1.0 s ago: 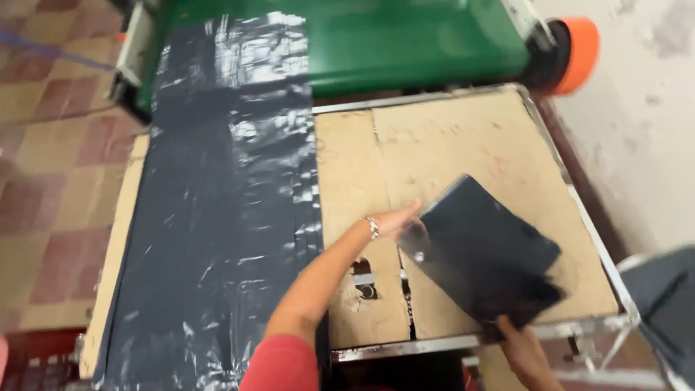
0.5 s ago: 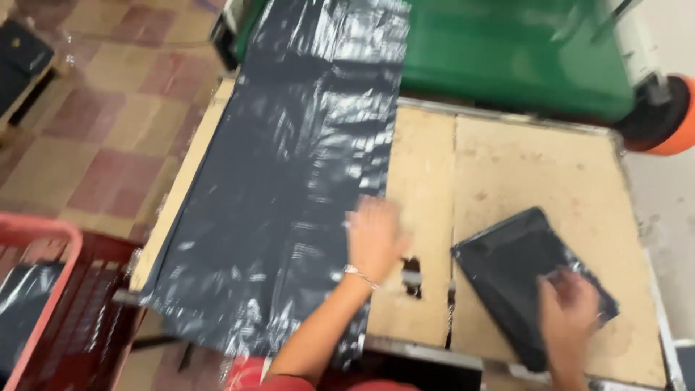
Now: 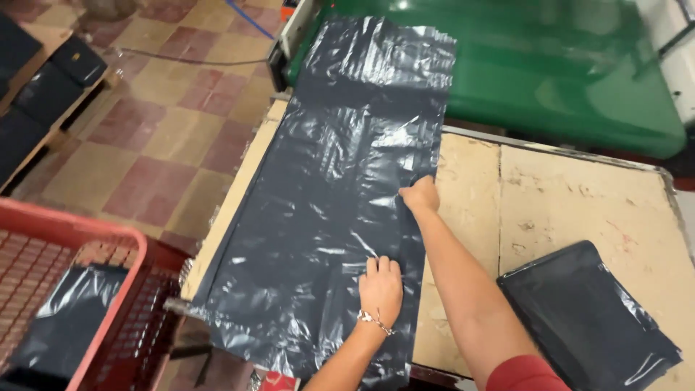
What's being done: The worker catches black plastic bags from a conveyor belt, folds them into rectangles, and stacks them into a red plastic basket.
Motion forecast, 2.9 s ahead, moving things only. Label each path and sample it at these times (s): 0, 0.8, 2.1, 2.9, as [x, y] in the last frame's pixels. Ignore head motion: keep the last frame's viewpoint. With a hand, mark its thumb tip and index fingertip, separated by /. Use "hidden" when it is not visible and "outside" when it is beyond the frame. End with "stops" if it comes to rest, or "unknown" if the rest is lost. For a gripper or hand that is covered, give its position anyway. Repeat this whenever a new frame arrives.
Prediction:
stack of long black plastic bags: [339, 195] [350, 197] [337, 215] [358, 203]
left hand: [397, 275]/[393, 273] [284, 257]/[250, 244] [233, 274]/[227, 267] [253, 292]/[233, 290]
right hand: [399, 190]/[421, 185] [400, 193]/[417, 191] [381, 299]/[394, 298] [380, 322]/[407, 322]

